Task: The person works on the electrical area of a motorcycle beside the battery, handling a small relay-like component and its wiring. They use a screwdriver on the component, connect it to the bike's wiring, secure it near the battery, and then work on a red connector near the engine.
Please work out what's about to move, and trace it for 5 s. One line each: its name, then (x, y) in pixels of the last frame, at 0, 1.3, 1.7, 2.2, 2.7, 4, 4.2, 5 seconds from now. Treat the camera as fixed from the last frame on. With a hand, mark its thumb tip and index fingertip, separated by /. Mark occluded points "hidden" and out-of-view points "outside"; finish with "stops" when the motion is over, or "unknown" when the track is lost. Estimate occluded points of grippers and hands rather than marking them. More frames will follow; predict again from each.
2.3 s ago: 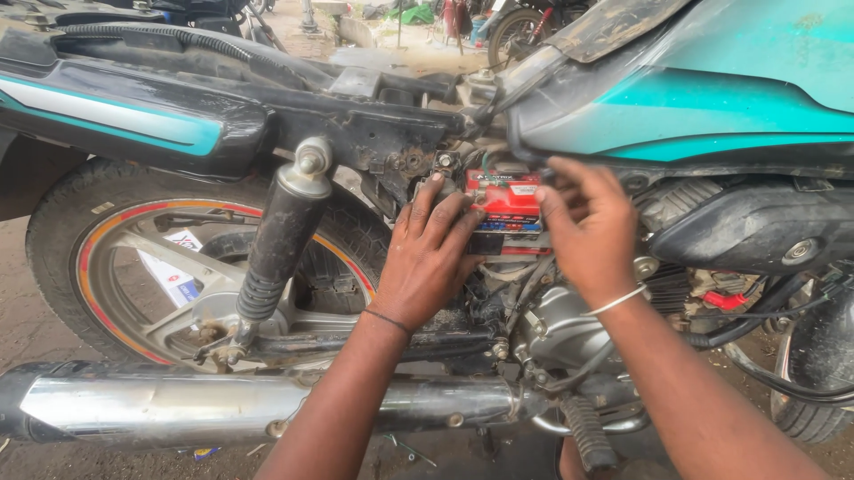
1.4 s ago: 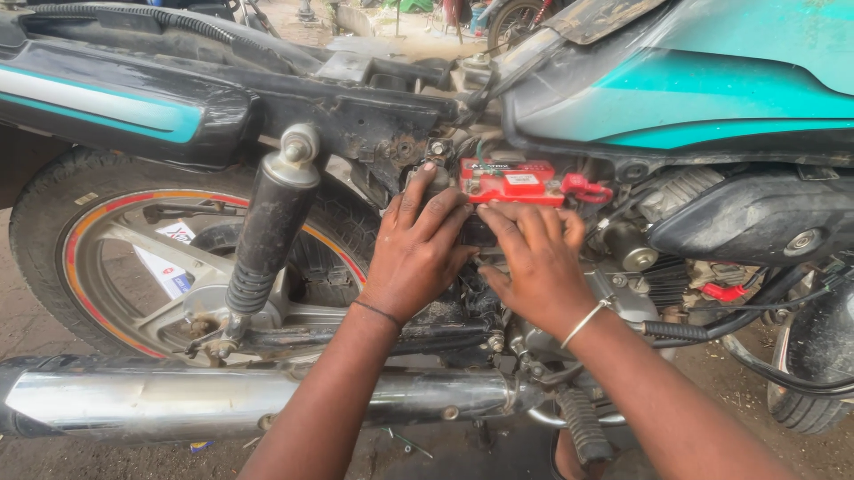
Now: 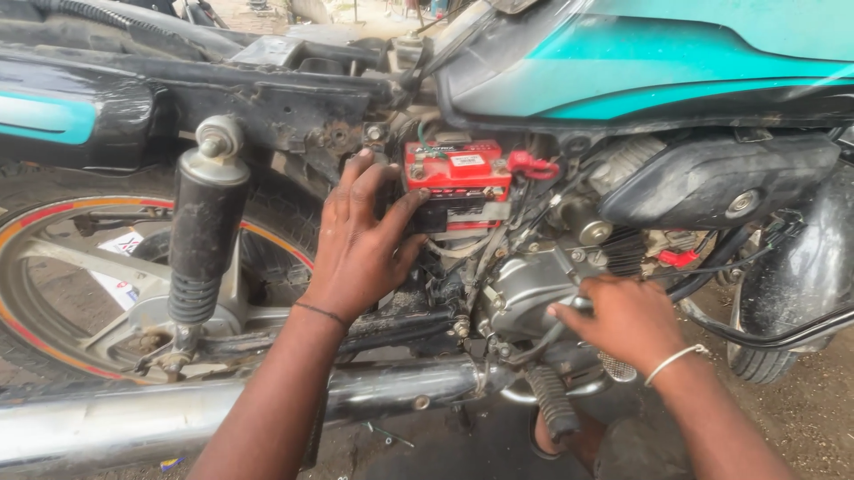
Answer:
red spark plug cap: (677, 257) (677, 257) (677, 257) (677, 257) (677, 257) (652, 255) (659, 253) (682, 276)
kick-start lever with rubber grip: (576, 308) (582, 320) (593, 299) (527, 305) (497, 364) stops
left hand: (419, 244)/(423, 195) (378, 203)/(350, 173) (390, 225)/(339, 179) (328, 225)/(287, 190) (359, 223)/(314, 205) (358, 228)/(315, 204) (346, 234)/(325, 224) (348, 225)/(346, 240)
right hand: (553, 315)/(585, 305) (560, 339)/(576, 309) (570, 323)/(582, 295) (506, 324)/(520, 293) (586, 305)/(563, 281) (662, 250)/(660, 256) (664, 252)/(668, 254) (668, 278)/(688, 271)

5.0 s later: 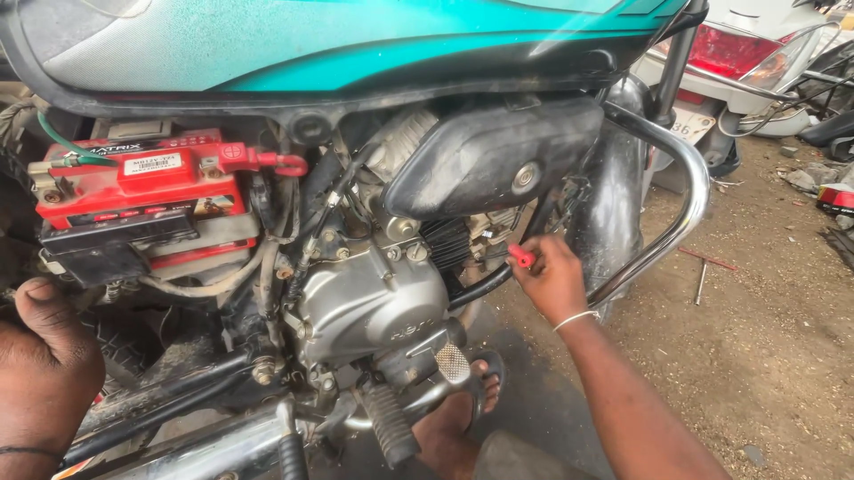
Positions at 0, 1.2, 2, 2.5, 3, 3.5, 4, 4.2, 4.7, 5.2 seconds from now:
red spark plug cap: (522, 256) hidden (488, 237) (495, 238) (505, 244) (505, 232) (516, 233) (520, 227) (518, 250) (523, 240)
black ignition cable: hidden hidden hidden (532, 235) (532, 232) (520, 246) (546, 218) (538, 219) (529, 234) (534, 227)
left hand: (50, 284)/(74, 299) (310, 423)/(295, 404) (492, 258)/(487, 257) (495, 254)/(495, 271) (496, 247)/(502, 246) (489, 231)/(497, 232) (507, 232)/(517, 225) (516, 238)/(527, 222) (505, 227)/(515, 223) (509, 218)/(527, 212)
right hand: (511, 260)/(526, 250) (532, 283)/(517, 265) (522, 246)/(504, 223) (562, 222)/(542, 209) (549, 233)/(544, 213) (526, 239)/(524, 230) (544, 223)/(545, 206) (537, 225)/(538, 213) (528, 251)/(527, 225) (514, 253)/(525, 235)

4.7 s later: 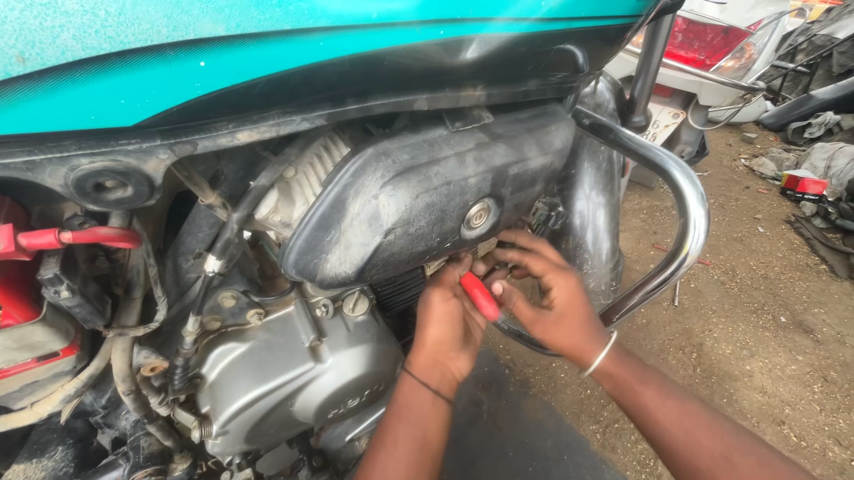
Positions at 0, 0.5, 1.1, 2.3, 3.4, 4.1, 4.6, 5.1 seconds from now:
red spark plug cap: (480, 296) (486, 286) (533, 271) (503, 299) (510, 301) (503, 307) (522, 309) (518, 303)
black ignition cable: (496, 264) (504, 252) (522, 236) (503, 257) (511, 262) (513, 264) (509, 262) (505, 261)
left hand: (465, 257)/(479, 250) (472, 241)/(494, 232) (523, 245)/(527, 243) (502, 253)/(511, 251) (509, 265)/(515, 262) (510, 258)/(517, 259) stops
right hand: (497, 287)/(493, 253) (477, 294)/(491, 269) (524, 276)/(517, 268) (521, 288)/(499, 286) (522, 297)/(507, 275) (526, 298)/(510, 287) (507, 319)/(527, 292) (502, 312)/(552, 294)

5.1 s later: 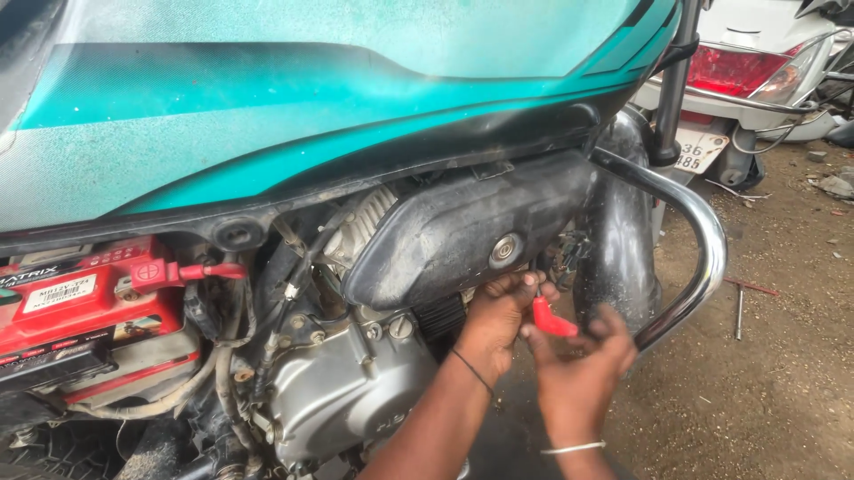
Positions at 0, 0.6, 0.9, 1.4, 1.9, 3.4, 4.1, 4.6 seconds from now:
red spark plug cap: (550, 320) (547, 325) (548, 323) (558, 322) (545, 323) (533, 327) (546, 321) (543, 320)
right hand: (535, 328)/(582, 312) (567, 319)/(549, 314) (548, 329)/(547, 312) (542, 324)/(551, 308) (527, 327)/(547, 311) (542, 315)/(528, 316) (537, 321)/(536, 318) (519, 323)/(555, 309)

